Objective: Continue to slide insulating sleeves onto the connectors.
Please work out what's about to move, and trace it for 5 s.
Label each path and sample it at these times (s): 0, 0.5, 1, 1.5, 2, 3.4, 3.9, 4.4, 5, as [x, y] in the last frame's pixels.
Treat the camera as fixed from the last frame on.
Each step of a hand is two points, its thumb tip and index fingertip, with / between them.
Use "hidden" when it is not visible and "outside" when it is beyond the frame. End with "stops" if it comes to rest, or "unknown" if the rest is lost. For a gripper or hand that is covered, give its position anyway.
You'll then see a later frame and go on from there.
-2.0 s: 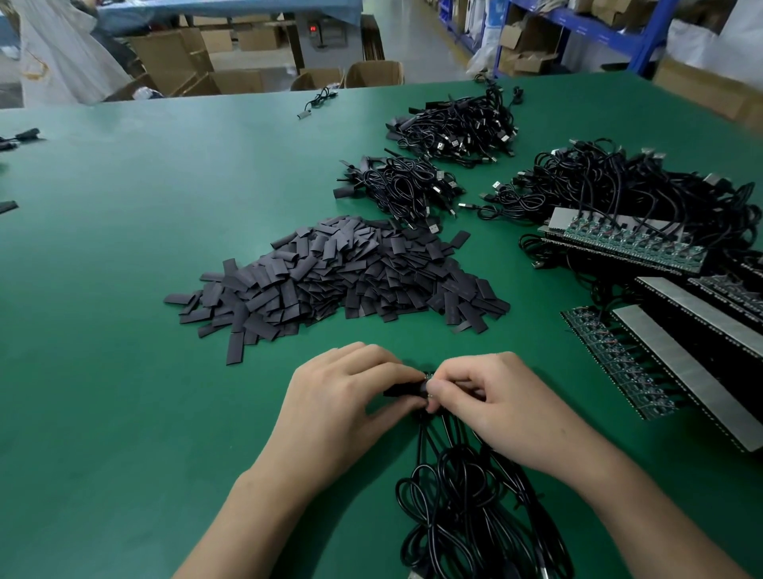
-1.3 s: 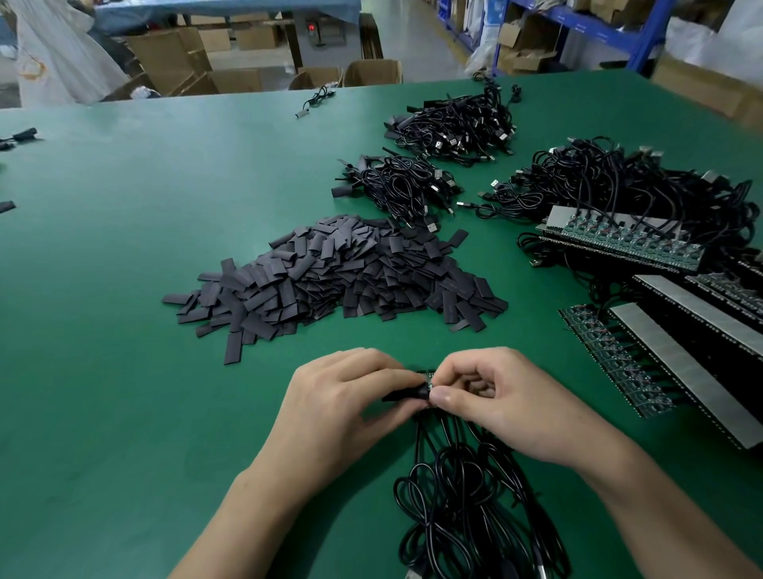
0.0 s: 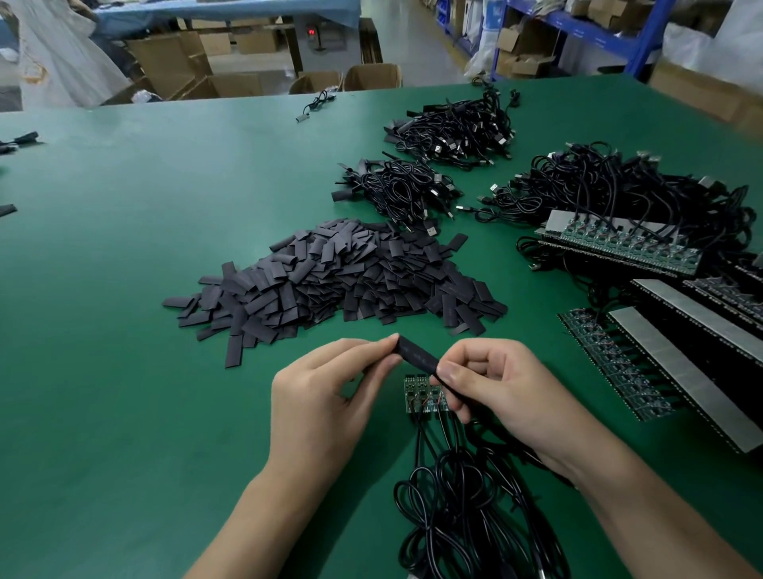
green circuit board strip with attached cables: [426, 395] [426, 395] [426, 395] [422, 389] [408, 363] [426, 369] stops
black USB cable with small board: hidden hidden hidden hidden hidden [437, 412] [547, 420] [590, 462] [541, 460]
flat black insulating sleeve: [416, 355] [417, 356] [388, 318] [397, 120] hidden hidden hidden hidden hidden
left hand: [393, 354]/[392, 337] [400, 358]/[399, 344] [372, 339]/[371, 313] [432, 400]/[415, 375] [401, 371]/[396, 358] [387, 357]/[401, 345] [312, 265]/[300, 258] [309, 276]/[302, 268] [400, 366]/[399, 343]
right hand: [433, 366]/[431, 385] [432, 369]/[432, 389] [444, 375]/[442, 384] [442, 145]/[443, 156] [425, 301]/[411, 315] [402, 380]/[399, 383] [508, 322]/[496, 356] [543, 307]/[548, 335] [450, 347]/[459, 382]

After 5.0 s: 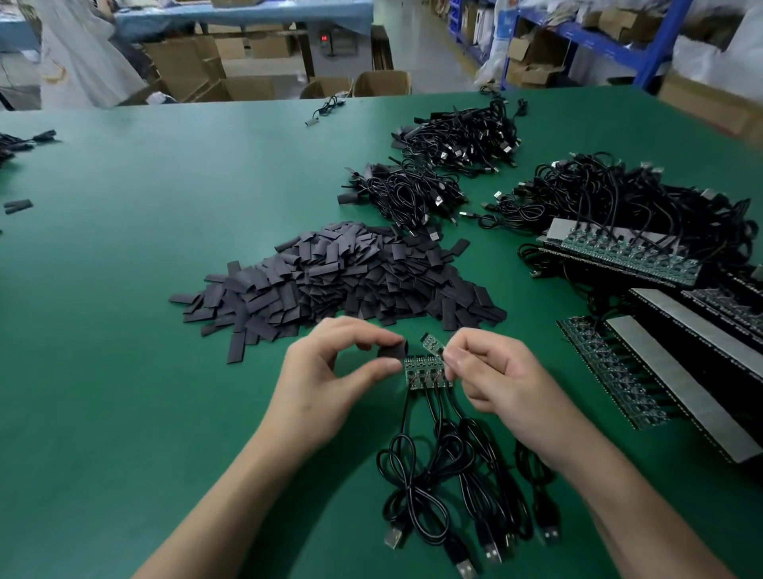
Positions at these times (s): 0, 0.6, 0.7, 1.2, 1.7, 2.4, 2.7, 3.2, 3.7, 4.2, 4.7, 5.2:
black USB cable with small board: [532, 463] [531, 470] [533, 472] [536, 475] [538, 478] [539, 481] [530, 465] [526, 465] [522, 463] [517, 463] [503, 454] [492, 451]
flat black insulating sleeve: [392, 352] [393, 373] [393, 378] [393, 386] [392, 386] [403, 395] [395, 380] [398, 380] [400, 381] [401, 375] [409, 354] [405, 349]
left hand: [397, 367]/[397, 344] [400, 382]/[401, 364] [398, 385]/[402, 367] [400, 395]/[404, 376] [401, 395]/[404, 376] [408, 397]/[413, 378] [401, 385]/[404, 368] [404, 385]/[403, 365] [406, 383]/[406, 363] [408, 379]/[405, 357] [390, 360]/[388, 335] [396, 350]/[395, 330]
right hand: [447, 350]/[455, 384] [432, 378]/[452, 400] [431, 379]/[451, 403] [429, 385]/[451, 407] [423, 389]/[450, 415] [422, 397]/[445, 419] [434, 384]/[440, 395] [429, 379]/[432, 388] [433, 378]/[433, 386] [422, 377]/[427, 392] [429, 369]/[420, 380] [421, 374]/[416, 378]

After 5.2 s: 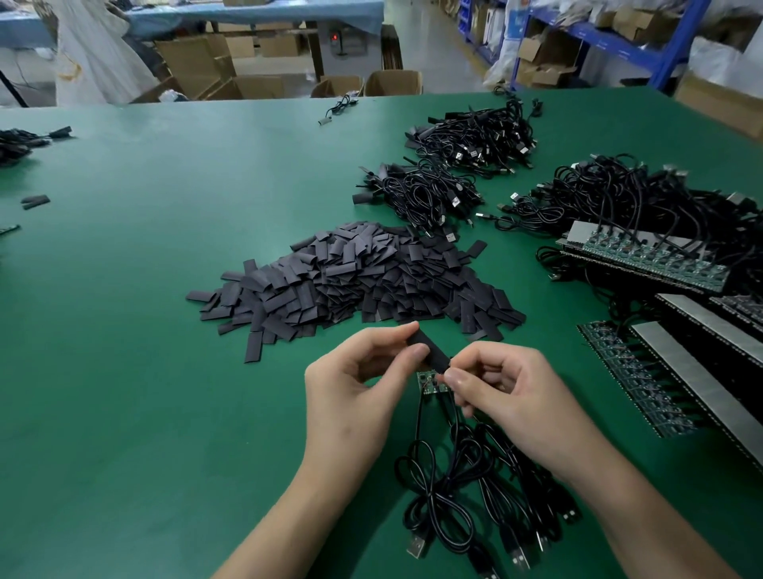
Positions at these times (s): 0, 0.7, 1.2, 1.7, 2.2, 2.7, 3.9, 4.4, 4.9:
green circuit board strip with attached cables: [433, 383] [433, 383] [436, 377] [433, 359] [439, 368] [441, 365] [441, 377] [448, 374] [450, 385]
black USB cable with small board: [519, 457] [525, 320] hidden hidden hidden hidden hidden hidden hidden
black USB cable with small board: hidden hidden hidden hidden hidden hidden hidden [413, 479] [459, 453]
flat black insulating sleeve: [429, 351] [455, 262] hidden hidden hidden hidden hidden hidden hidden
left hand: [420, 352]/[419, 332] [450, 394]/[421, 350] [427, 374]/[425, 370] [422, 365]/[419, 353] [419, 374]/[424, 371] [422, 365]/[421, 365] [422, 371]/[431, 375] [416, 371]/[417, 359] [380, 298]/[381, 274]
right hand: [445, 377]/[439, 381] [501, 308]/[506, 342] [441, 120]/[461, 98] [429, 367]/[420, 357] [425, 367]/[418, 368] [429, 363]/[422, 362] [425, 378]/[425, 379] [432, 382]/[429, 361] [460, 346]/[453, 372]

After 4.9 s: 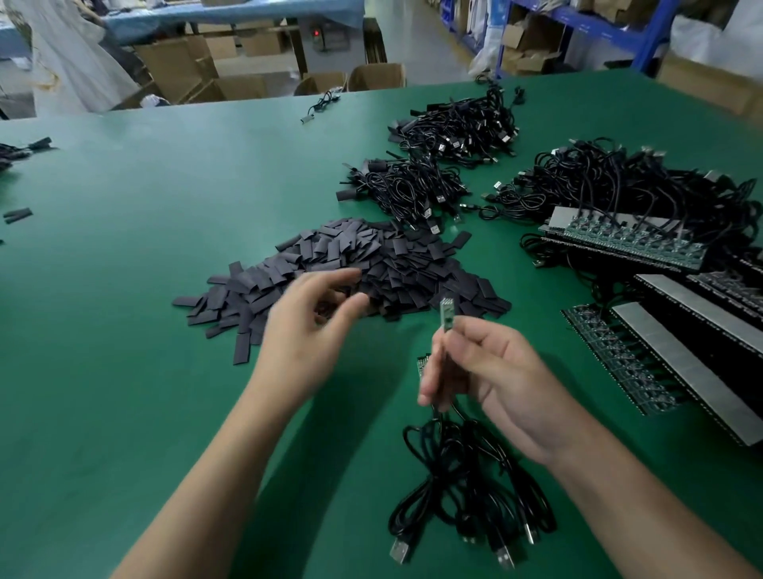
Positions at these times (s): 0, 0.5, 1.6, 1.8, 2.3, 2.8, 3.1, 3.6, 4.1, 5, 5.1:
black USB cable with small board: [441, 442] [532, 402] [498, 433] [496, 434] [489, 441] [489, 442] [488, 441] [487, 440] stops
flat black insulating sleeve: hidden hidden [388, 355] [389, 364] [384, 364] [385, 372] [388, 376] [393, 372] [405, 353] [376, 331] [376, 329]
left hand: [362, 294]/[363, 270] [337, 271]/[331, 260] [393, 364]/[394, 348] [397, 371]/[399, 352] [392, 371]/[394, 353] [395, 379]/[395, 361] [400, 381]/[399, 363] [404, 379]/[401, 360] [397, 362]/[385, 331] [356, 330]/[361, 326] [352, 331]/[357, 319]
right hand: [438, 337]/[433, 362] [477, 308]/[465, 335] [433, 359]/[457, 389] [426, 367]/[452, 395] [427, 366]/[454, 395] [425, 374]/[449, 404] [425, 371]/[448, 403] [430, 378]/[436, 391] [429, 363]/[421, 382] [430, 381]/[431, 376] [432, 374]/[435, 381]

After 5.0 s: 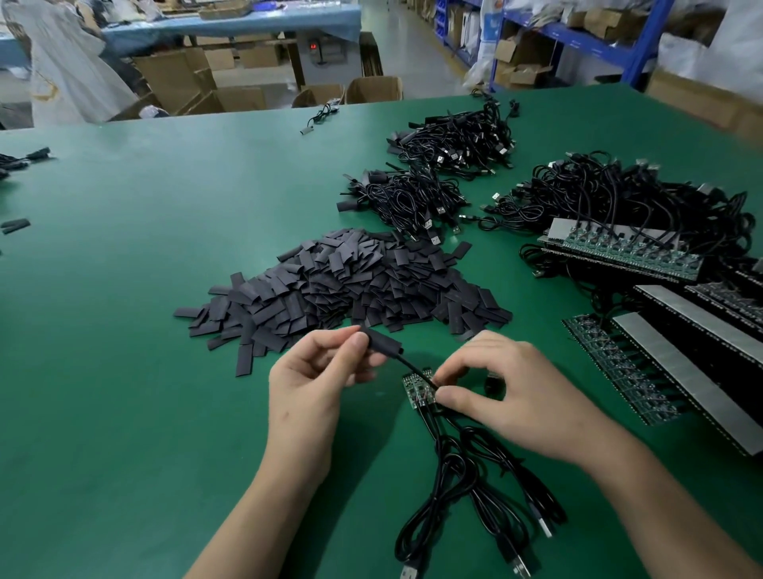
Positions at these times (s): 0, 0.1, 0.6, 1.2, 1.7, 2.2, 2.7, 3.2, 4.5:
green circuit board strip with attached cables: [420, 389] [420, 389] [420, 391] [409, 393] [468, 373] [597, 388] [447, 425] [463, 426] [463, 426]
black USB cable with small board: hidden hidden hidden hidden [452, 464] [484, 449] [374, 470] [415, 451] [532, 462]
flat black insulating sleeve: [381, 343] [381, 340] [415, 132] hidden hidden hidden hidden hidden hidden
left hand: [362, 342]/[366, 337] [358, 342]/[362, 331] [446, 411]/[422, 366] [414, 389]/[413, 363] [403, 373]/[400, 347] [400, 367]/[394, 344] [331, 364]/[339, 350] [406, 347]/[412, 334] [427, 383]/[430, 362]
right hand: [436, 393]/[436, 387] [438, 385]/[440, 392] [450, 170]/[452, 184] [421, 392]/[415, 380] [462, 365]/[472, 353] [543, 346]/[529, 341] [426, 403]/[427, 396] [425, 370]/[416, 398] [448, 362]/[453, 379]

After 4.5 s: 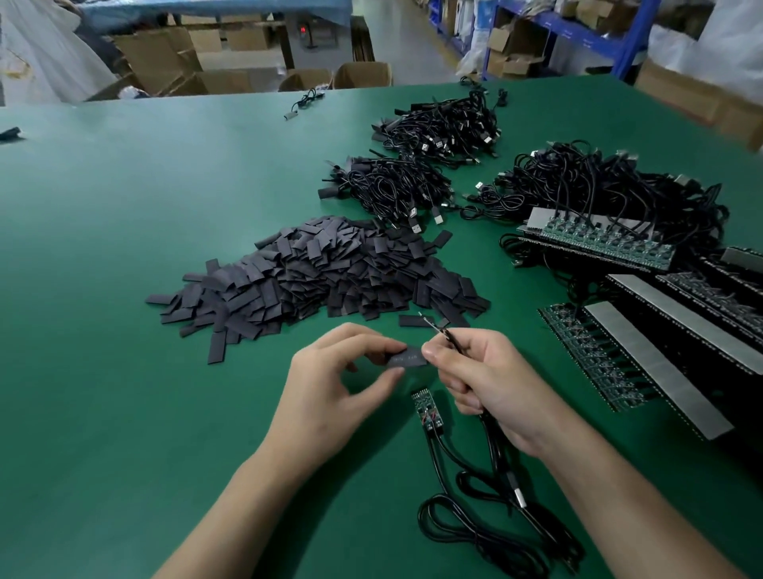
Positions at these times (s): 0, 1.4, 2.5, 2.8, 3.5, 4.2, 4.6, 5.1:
black USB cable with small board: [498, 448] [508, 454] [499, 447] [501, 453] [485, 439] [472, 431] [459, 420] [474, 363]
flat black insulating sleeve: [407, 358] [378, 361] [383, 363] [390, 370] [398, 344] [395, 339] [383, 330] [372, 297]
left hand: [398, 370]/[402, 350] [387, 368]/[387, 350] [396, 367]/[388, 350] [401, 373]/[397, 353] [376, 348]/[380, 327] [380, 343]/[378, 315] [362, 332]/[365, 315] [373, 340]/[354, 294]
right hand: [419, 349]/[424, 366] [420, 347]/[427, 390] [420, 361]/[418, 389] [413, 366]/[411, 394] [414, 358]/[400, 379] [409, 354]/[405, 376] [409, 352]/[399, 372] [441, 322]/[432, 332]

